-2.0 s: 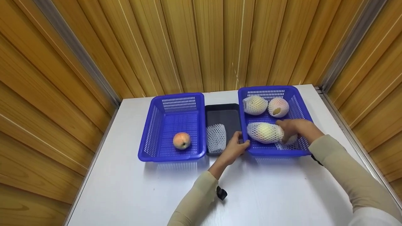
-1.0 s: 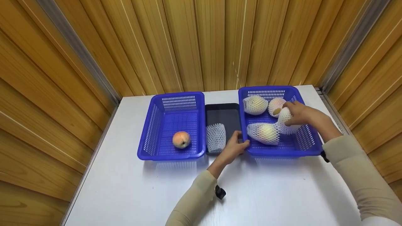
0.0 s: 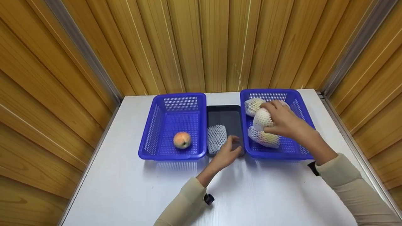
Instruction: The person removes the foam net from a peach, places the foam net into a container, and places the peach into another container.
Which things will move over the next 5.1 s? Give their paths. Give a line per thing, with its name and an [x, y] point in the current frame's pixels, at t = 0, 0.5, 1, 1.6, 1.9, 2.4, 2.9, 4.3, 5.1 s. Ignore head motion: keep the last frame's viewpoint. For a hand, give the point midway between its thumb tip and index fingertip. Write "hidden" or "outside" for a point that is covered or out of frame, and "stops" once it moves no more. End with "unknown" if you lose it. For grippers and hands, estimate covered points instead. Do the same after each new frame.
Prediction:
pale yellow peach: [264, 119] [248, 128] [234, 149] [227, 165] [223, 165] [231, 165] [236, 165] hidden [233, 168]
white foam net: [264, 120] [246, 129] [232, 149] [224, 165] [222, 165] [228, 165] [233, 164] hidden [232, 169]
left hand: [244, 145] [232, 151] [225, 159] [216, 168] [212, 168] [211, 168] [210, 168] [216, 170] [219, 169]
right hand: [266, 120] [250, 129] [235, 151] [229, 169] [228, 168] [234, 170] [235, 168] [245, 174] [232, 169]

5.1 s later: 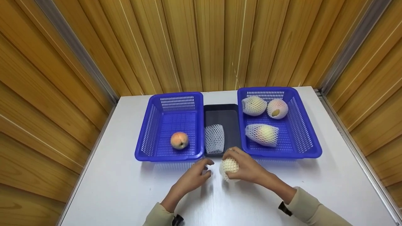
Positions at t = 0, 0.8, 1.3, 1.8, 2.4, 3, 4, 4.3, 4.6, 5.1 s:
pale yellow peach: [231, 168] [229, 137] [225, 136] [223, 138] [217, 138] [209, 136] [186, 135] [180, 135] [172, 133] [164, 137]
white foam net: [230, 169] [228, 138] [224, 136] [222, 139] [219, 138] [220, 138] [230, 129] [228, 129] [224, 126] [223, 119]
left hand: [216, 170] [218, 147] [220, 142] [221, 143] [217, 141] [214, 139] [191, 137] [185, 137] [178, 136] [169, 139]
right hand: [229, 169] [230, 132] [228, 130] [224, 133] [225, 132] [233, 133] [241, 130] [237, 134] [232, 133] [221, 129]

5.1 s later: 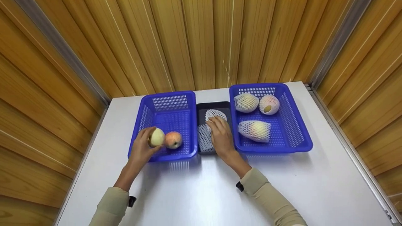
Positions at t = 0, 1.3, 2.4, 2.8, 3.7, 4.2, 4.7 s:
pale yellow peach: [156, 137] [157, 144] [150, 145] stops
white foam net: [215, 117] [218, 129] stops
left hand: [162, 139] [163, 144] [175, 140] [181, 140] [196, 140] [205, 141] [218, 143]
right hand: [214, 127] [212, 143] [223, 133] [237, 127] [253, 121] [260, 122] [262, 124]

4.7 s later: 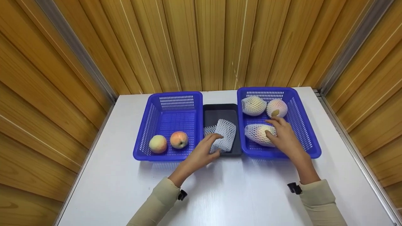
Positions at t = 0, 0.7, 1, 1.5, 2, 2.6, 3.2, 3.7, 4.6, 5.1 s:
pink and yellow peach: [265, 135] [262, 134] [261, 133] [264, 136] [263, 136] [266, 137] [259, 131] stops
left hand: [225, 145] [243, 142] [246, 140] [250, 140] stops
right hand: [270, 128] [264, 131] [262, 132] [258, 129] [259, 135] [265, 139] [259, 131] stops

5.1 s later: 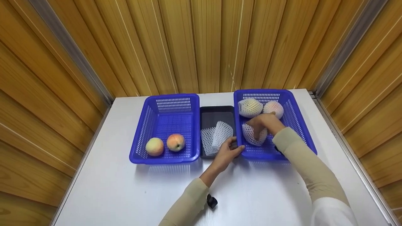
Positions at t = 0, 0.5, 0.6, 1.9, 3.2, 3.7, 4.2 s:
pink and yellow peach: [255, 133] [257, 121] [257, 120] [262, 116] [228, 154] [220, 165] [220, 170]
white foam net: [254, 134] [255, 122] [256, 121] [260, 116] [227, 154] [219, 166] [219, 170]
left hand: [247, 144] [246, 144] [246, 144] [243, 142] [222, 160] [215, 167] [206, 171]
right hand: [254, 133] [254, 121] [256, 120] [259, 117] [228, 157] [221, 169] [220, 174]

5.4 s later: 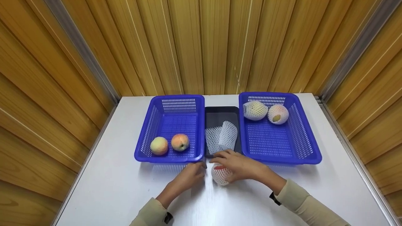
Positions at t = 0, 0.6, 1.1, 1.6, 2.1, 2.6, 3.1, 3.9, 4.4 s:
pink and yellow peach: [222, 173] [220, 176] [219, 176] [219, 162] [224, 139] [227, 127] [226, 126] [218, 133] [214, 135]
white foam net: [221, 175] [219, 177] [218, 176] [217, 162] [223, 140] [226, 127] [225, 127] [217, 133] [217, 134]
left hand: [209, 172] [209, 173] [210, 173] [212, 173] [216, 168] [206, 143] [213, 137] stops
right hand: [221, 174] [217, 181] [220, 180] [218, 165] [222, 139] [228, 124] [227, 126] [222, 131] [224, 131]

